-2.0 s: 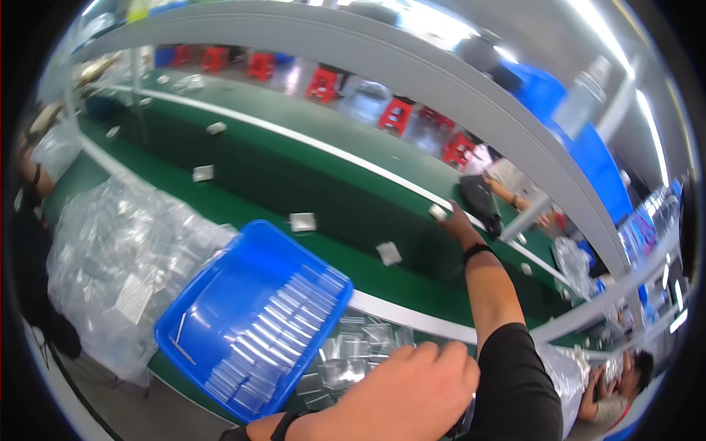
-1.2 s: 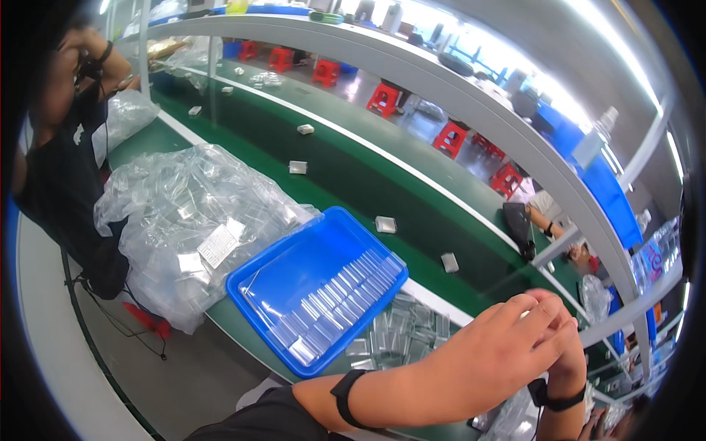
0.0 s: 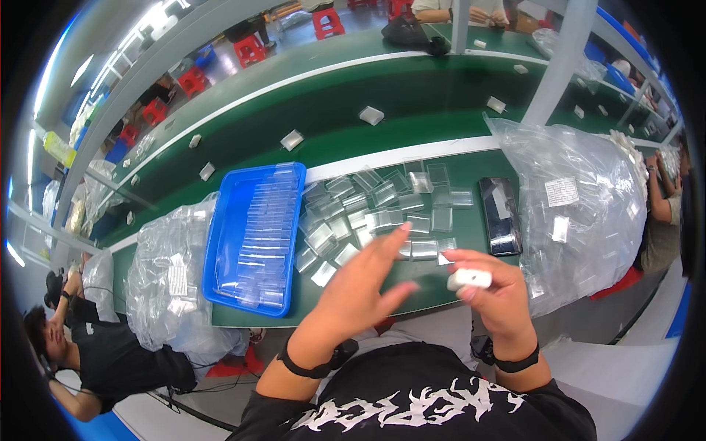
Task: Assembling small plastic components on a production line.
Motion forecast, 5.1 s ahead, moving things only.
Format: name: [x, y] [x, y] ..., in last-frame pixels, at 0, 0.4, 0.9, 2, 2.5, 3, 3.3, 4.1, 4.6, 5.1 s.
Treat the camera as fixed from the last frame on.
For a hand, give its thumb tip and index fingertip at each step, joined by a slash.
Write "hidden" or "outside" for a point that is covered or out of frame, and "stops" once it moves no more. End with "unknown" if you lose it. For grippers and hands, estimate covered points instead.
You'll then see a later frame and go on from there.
white insert with pale cap and wires: [471, 279] [487, 274] [478, 285] [434, 323] [422, 312] [420, 310] [423, 313] [454, 315] [445, 312] [454, 316]
clear plastic casing: hidden hidden [376, 214] [403, 317] [406, 309] [407, 314] [412, 319] [426, 321] [410, 312] [415, 323]
left hand: [411, 289]/[410, 227] [375, 234]/[381, 204] [368, 230]/[370, 205] [383, 325]/[401, 299] [420, 331]/[405, 291] [414, 333]/[406, 299] [419, 341]/[414, 301] [428, 348]/[427, 316] [421, 352]/[414, 285] [419, 355]/[418, 297]
right hand: [457, 297]/[451, 267] [478, 282]/[475, 256] [460, 294]/[461, 276] [422, 324]/[426, 305] [427, 305]/[422, 289] [436, 327]/[434, 313] [437, 334]/[435, 330] [459, 334]/[448, 298] [452, 328]/[446, 309] [457, 328]/[453, 291]

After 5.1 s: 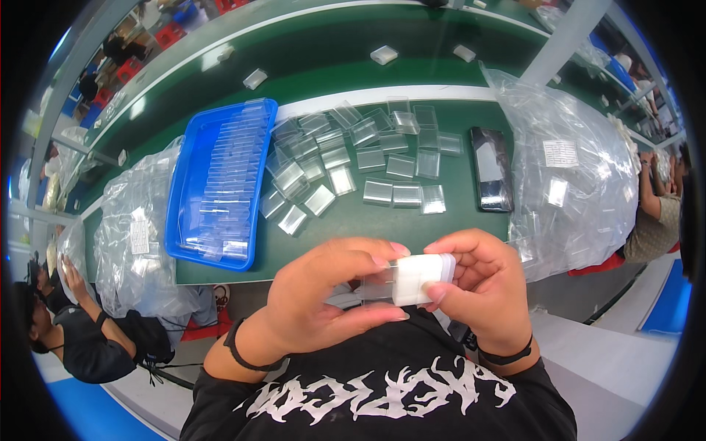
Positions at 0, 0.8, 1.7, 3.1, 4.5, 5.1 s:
white insert with pale cap and wires: [424, 278] [426, 278] [411, 287] [409, 287] [396, 304] [387, 280]
clear plastic casing: [379, 282] [383, 279] [375, 292] [384, 288] [390, 306] [378, 279]
left hand: [384, 318]/[384, 255] [368, 305]/[370, 246] [371, 302]/[385, 267] [377, 303]/[397, 263] [373, 314]/[398, 292] [365, 301]/[368, 229]
right hand: [426, 292]/[424, 250] [425, 288]/[434, 254] [413, 297]/[418, 264] [425, 304]/[420, 280] [394, 323]/[399, 293] [396, 311]/[400, 285]

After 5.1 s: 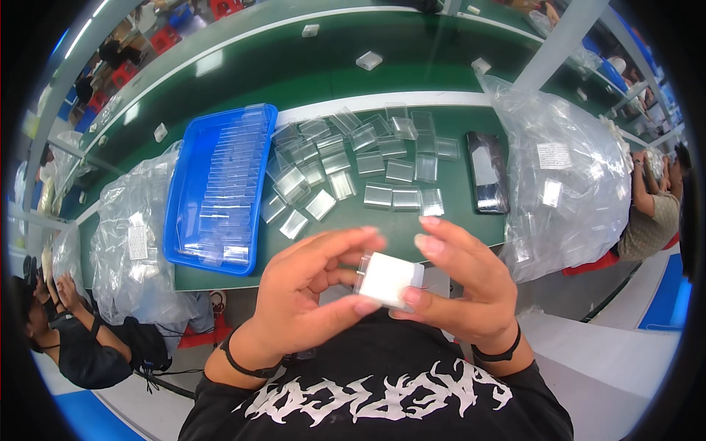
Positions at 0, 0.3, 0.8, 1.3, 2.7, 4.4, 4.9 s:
white insert with pale cap and wires: [392, 280] [376, 270] [344, 282] [307, 305] [275, 309] [287, 324] [289, 322]
clear plastic casing: [383, 279] [367, 270] [338, 283] [304, 306] [273, 314] [287, 330] [289, 329]
left hand: [371, 302]/[374, 231] [355, 295]/[354, 242] [333, 297]/[333, 268] [303, 314]/[295, 288] [282, 345]/[249, 299] [290, 352]/[260, 322] [288, 350]/[262, 335]
right hand: [400, 311]/[406, 284] [409, 294]/[407, 228] [362, 298]/[356, 261] [326, 326]/[324, 301] [297, 332]/[272, 279] [311, 343]/[278, 304] [315, 351]/[285, 340]

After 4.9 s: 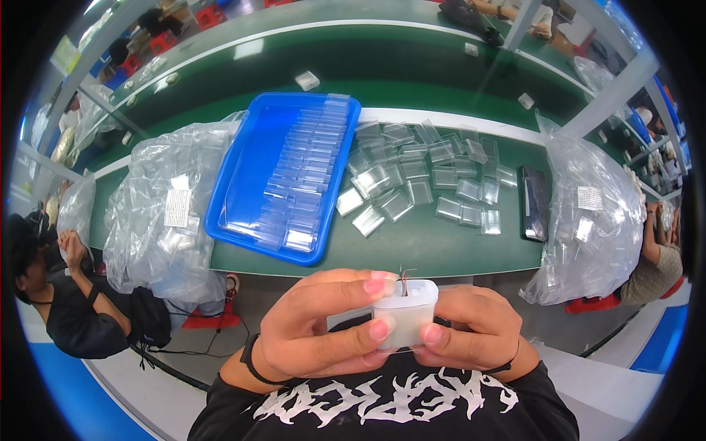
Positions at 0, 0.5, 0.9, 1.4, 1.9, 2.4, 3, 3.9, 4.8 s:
white insert with pale cap and wires: [404, 314] [396, 317] [394, 326] [397, 333] [390, 312] [378, 263] [382, 303] [380, 303] [401, 301]
clear plastic casing: [403, 322] [397, 324] [394, 332] [396, 339] [390, 317] [376, 270] [382, 309] [381, 309] [402, 307]
left hand: [388, 344]/[396, 325] [384, 346]/[389, 310] [386, 366]/[379, 298] [380, 379]/[378, 297] [377, 351]/[360, 272] [389, 293]/[384, 231] [378, 345]/[366, 272] [381, 332]/[363, 269] [391, 319]/[384, 268]
right hand: [409, 346]/[410, 331] [401, 347]/[415, 283] [404, 362]/[400, 289] [403, 365]/[400, 308] [399, 344]/[397, 281] [382, 295]/[385, 249] [393, 323]/[399, 272] [389, 332]/[400, 278] [408, 325]/[416, 302]

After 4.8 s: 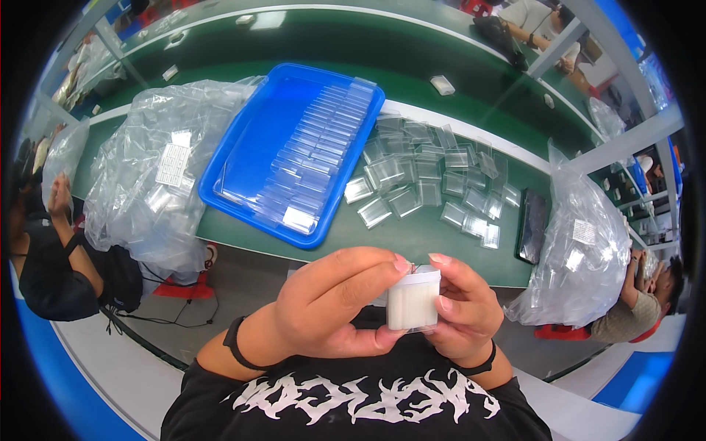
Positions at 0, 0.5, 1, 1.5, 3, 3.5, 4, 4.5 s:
white insert with pale cap and wires: [414, 300] [411, 302] [404, 266] [402, 286] [412, 312] [410, 307] [405, 278] [491, 109]
clear plastic casing: [414, 306] [411, 308] [403, 266] [404, 284] [412, 307] [411, 303] [405, 275] [491, 109]
left hand: [398, 318]/[408, 264] [395, 318]/[402, 269] [383, 304]/[385, 231] [388, 319]/[407, 269] [394, 349]/[408, 271] [398, 339]/[405, 264] [392, 317]/[401, 253] [374, 274]/[380, 230]
right hand: [411, 325]/[431, 303] [412, 323]/[425, 304] [412, 288]/[423, 261] [428, 288]/[418, 273] [404, 342]/[418, 280] [406, 338]/[416, 267] [406, 311]/[410, 245] [497, 176]/[512, 153]

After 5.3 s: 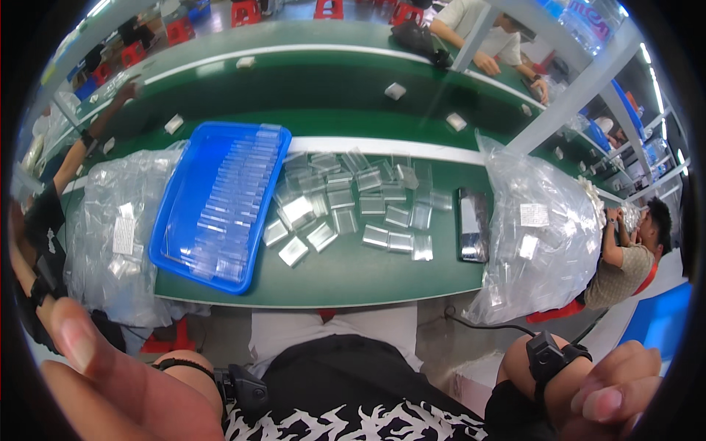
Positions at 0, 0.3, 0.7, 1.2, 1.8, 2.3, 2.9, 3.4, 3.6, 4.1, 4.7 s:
clear plastic casing: [422, 247] [422, 247] [422, 247] [427, 246] [427, 260] [431, 256] [437, 252] [447, 250] [445, 251] [441, 247] [418, 248]
left hand: outside/[134, 416] [125, 427]/[92, 373] [291, 315]/[291, 295] [340, 298]/[346, 282] [335, 285]/[328, 261] [330, 277]/[322, 254] [334, 270]/[330, 244] [344, 272]/[341, 240] [343, 274]/[341, 240] [341, 277]/[339, 245] [328, 273]/[323, 240]

